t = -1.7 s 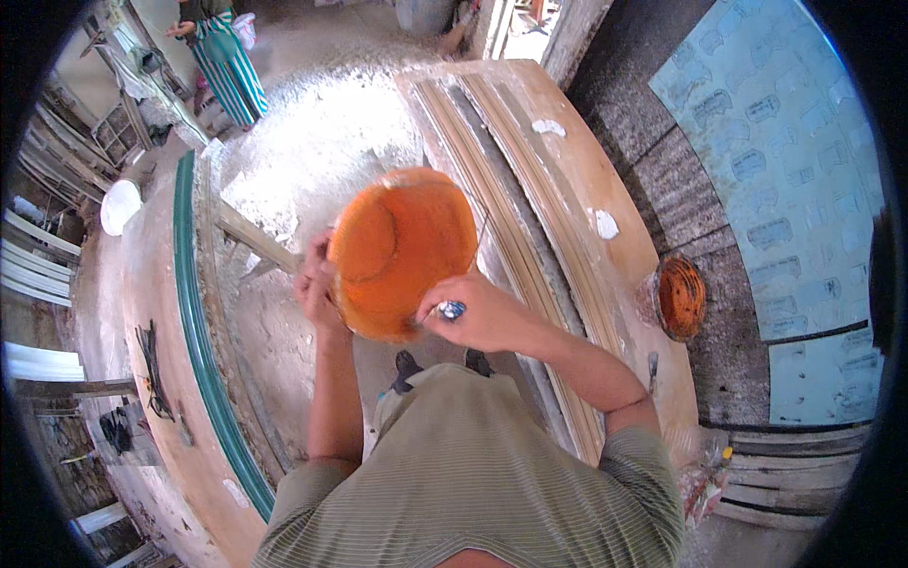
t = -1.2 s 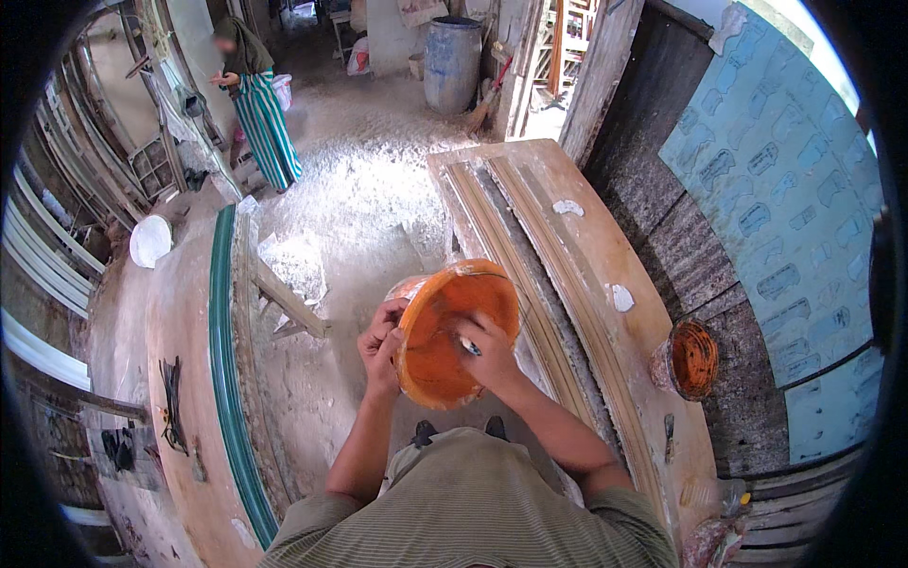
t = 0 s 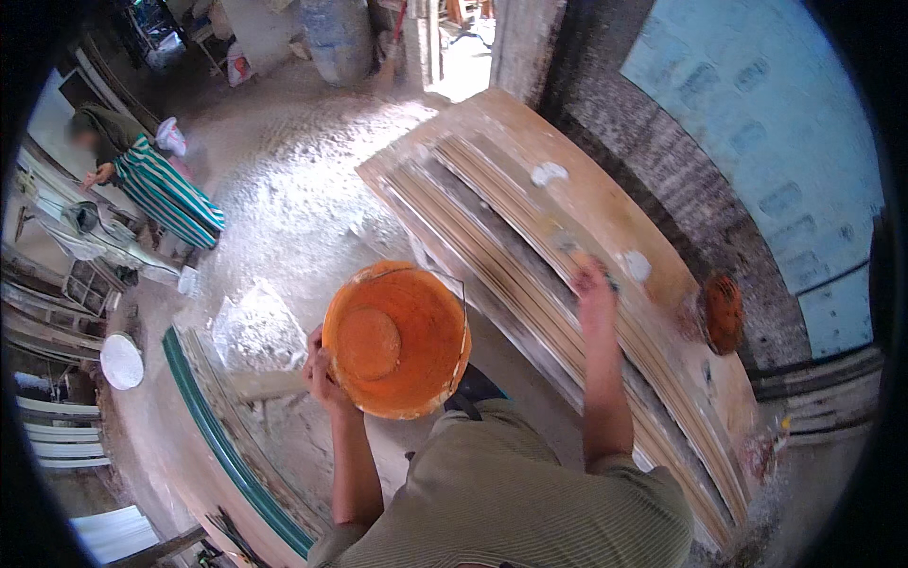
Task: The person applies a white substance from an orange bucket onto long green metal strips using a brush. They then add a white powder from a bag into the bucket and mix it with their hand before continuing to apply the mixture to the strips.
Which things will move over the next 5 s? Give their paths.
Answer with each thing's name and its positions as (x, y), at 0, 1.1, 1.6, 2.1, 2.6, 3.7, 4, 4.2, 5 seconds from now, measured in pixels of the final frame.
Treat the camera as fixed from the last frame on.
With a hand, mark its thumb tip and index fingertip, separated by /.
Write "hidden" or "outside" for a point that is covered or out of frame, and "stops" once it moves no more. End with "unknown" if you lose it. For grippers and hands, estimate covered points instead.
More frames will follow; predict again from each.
orange bucket: (396, 339) (236, 92) (247, 50) (253, 21) (264, 8) outside outside stops
yellow plastic water scoop: hidden hidden hidden hidden outside (345, 5) outside outside outside
left hand: (320, 349)/(335, 341) (202, 100)/(212, 96) (221, 54)/(226, 52) (233, 25)/(238, 23) (243, 10)/(247, 11) outside outside stops
right hand: (590, 265)/(588, 262) (530, 168)/(524, 165) (418, 66)/(416, 66) (338, 7)/(337, 8) outside/(325, 2) (340, 8)/(341, 11) outside outside outside

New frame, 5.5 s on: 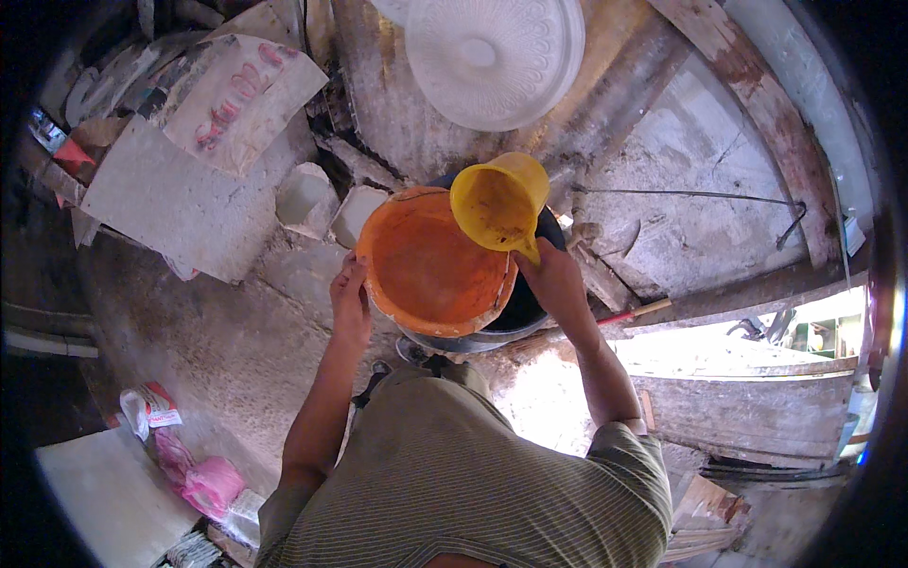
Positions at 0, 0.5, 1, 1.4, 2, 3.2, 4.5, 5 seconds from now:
orange bucket: (433, 263) (430, 264) (438, 263) (447, 274) (411, 295) (177, 362) (154, 362) (161, 372)
yellow plastic water scoop: (499, 203) (512, 198) (524, 198) (557, 199) (510, 268) hidden hidden hidden
left hand: (362, 261)/(369, 249) (374, 278)/(376, 269) (388, 291)/(383, 272) (404, 302)/(401, 292) (380, 345)/(376, 333) (196, 394)/(198, 387) (188, 468)/(193, 476) (200, 468)/(202, 483)
right hand: (516, 255)/(535, 257) (523, 247)/(532, 248) (534, 249)/(544, 243) (556, 246)/(558, 250) (495, 222)/(504, 212) (141, 328)/(152, 328) (147, 353)/(150, 345) (137, 380)/(139, 376)

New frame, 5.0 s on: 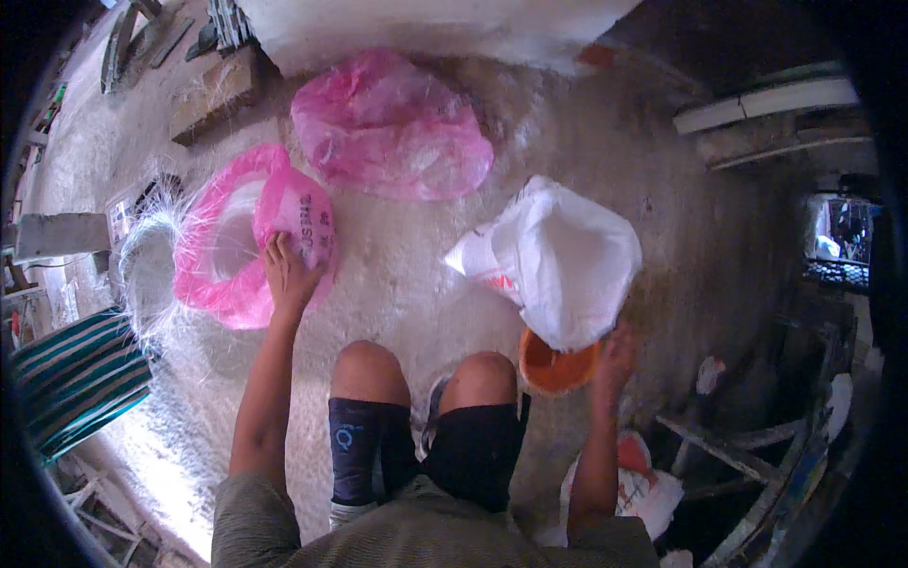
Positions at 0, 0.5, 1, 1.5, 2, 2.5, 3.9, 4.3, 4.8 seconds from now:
left hand: (323, 262)/(287, 231) (326, 254)/(292, 228) (328, 248)/(290, 219) (326, 248)/(297, 220) (314, 246)/(280, 215) (318, 249)/(288, 225) (506, 270)/(516, 266) (514, 271)/(517, 270) (520, 273)/(520, 272)
right hand: (607, 335)/(605, 332) (520, 242)/(523, 241) (533, 238)/(534, 235) (614, 307)/(611, 294) (598, 347)/(590, 335) (608, 334)/(614, 328) (540, 261)/(552, 245) (571, 279)/(581, 258) (605, 345)/(592, 327)

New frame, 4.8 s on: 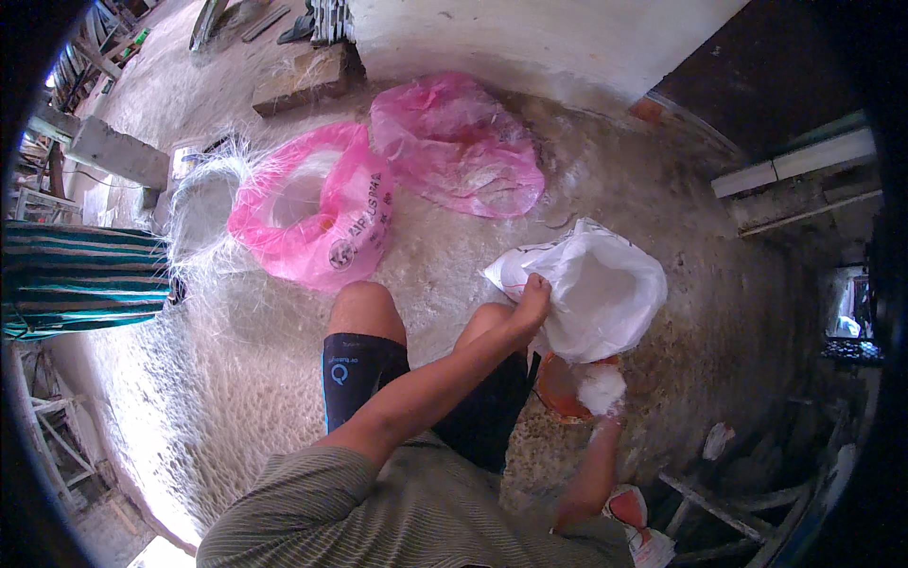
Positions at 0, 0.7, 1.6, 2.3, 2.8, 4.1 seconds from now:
white plaster powder sack: (585, 290) (578, 281) (577, 278) (581, 289) (591, 290) (577, 272)
left hand: (549, 281)/(549, 283) (549, 287)/(545, 285) (576, 300)/(546, 279) (584, 306)/(553, 280) (564, 297)/(543, 279) (578, 311)/(546, 278)
right hand: (623, 366)/(612, 349) (593, 284)/(597, 278) (552, 317)/(554, 311) (587, 331)/(588, 322) (615, 374)/(614, 362) (581, 282)/(591, 275)

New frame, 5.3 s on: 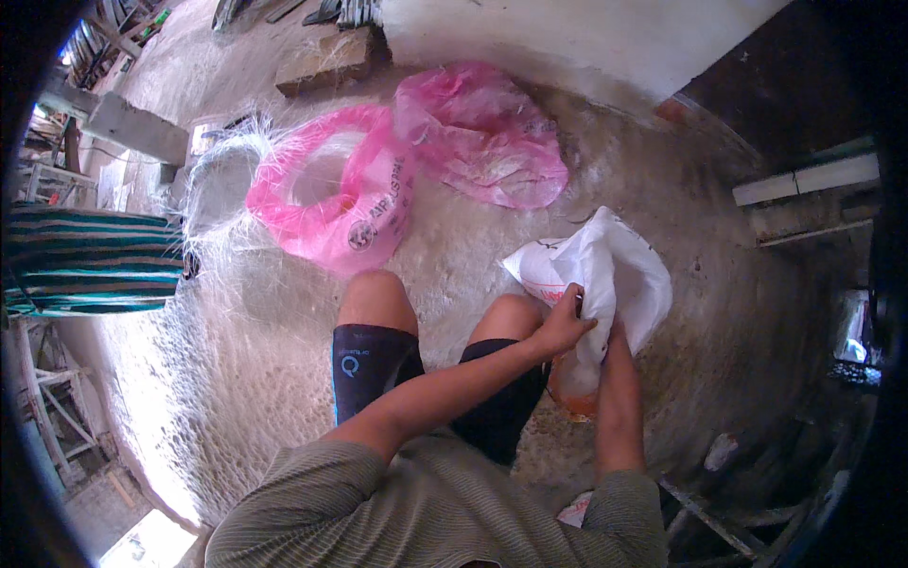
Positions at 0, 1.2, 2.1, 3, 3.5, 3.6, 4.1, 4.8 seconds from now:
left hand: (595, 322)/(589, 297) (606, 323)/(595, 299) (603, 303)/(589, 280) (591, 281)/(586, 272) (588, 345)/(587, 318) (582, 335)/(581, 308) (595, 349)/(595, 319) (591, 304)/(590, 278)
right hand: (589, 308)/(595, 307) (605, 378)/(607, 371) (605, 362)/(604, 357) (670, 320)/(689, 313) (603, 283)/(618, 267) (597, 277)/(614, 262) (601, 304)/(615, 291) (625, 374)/(626, 361)

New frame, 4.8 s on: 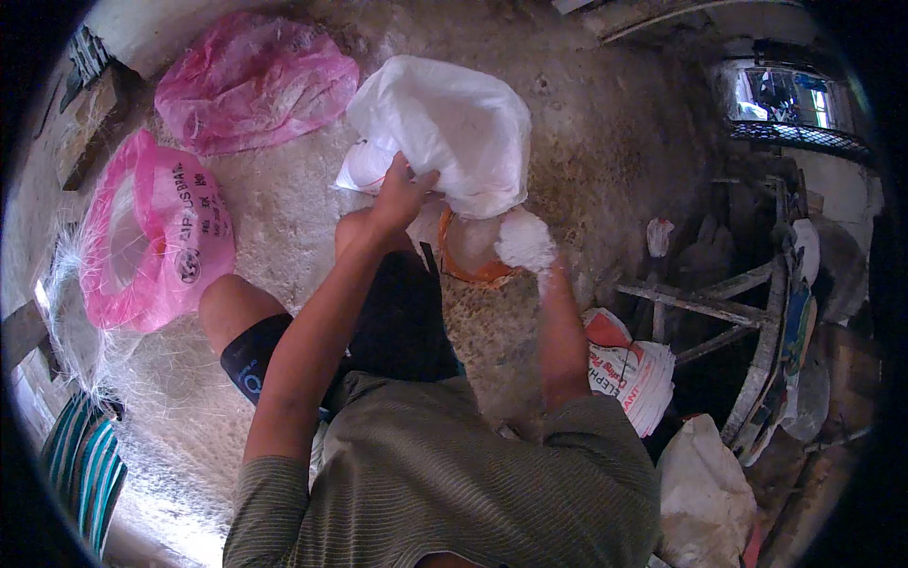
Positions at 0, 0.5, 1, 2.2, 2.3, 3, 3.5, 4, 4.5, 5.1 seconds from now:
orange bucket: (477, 248) (477, 248) (477, 248) (477, 248) (480, 247) (506, 280) (606, 514) outside outside hidden
left hand: (437, 173)/(422, 147) (434, 177)/(422, 150) (436, 180)/(425, 153) (462, 185)/(448, 154) (456, 180)/(440, 153) (375, 234)/(366, 232) outside/(301, 560) outside outside outside
right hand: (518, 217)/(512, 204) (502, 214)/(500, 201) (535, 213)/(531, 202) (501, 230)/(511, 218) (487, 234)/(504, 218) (439, 289)/(443, 266) (372, 486)/(362, 440) outside outside unknown

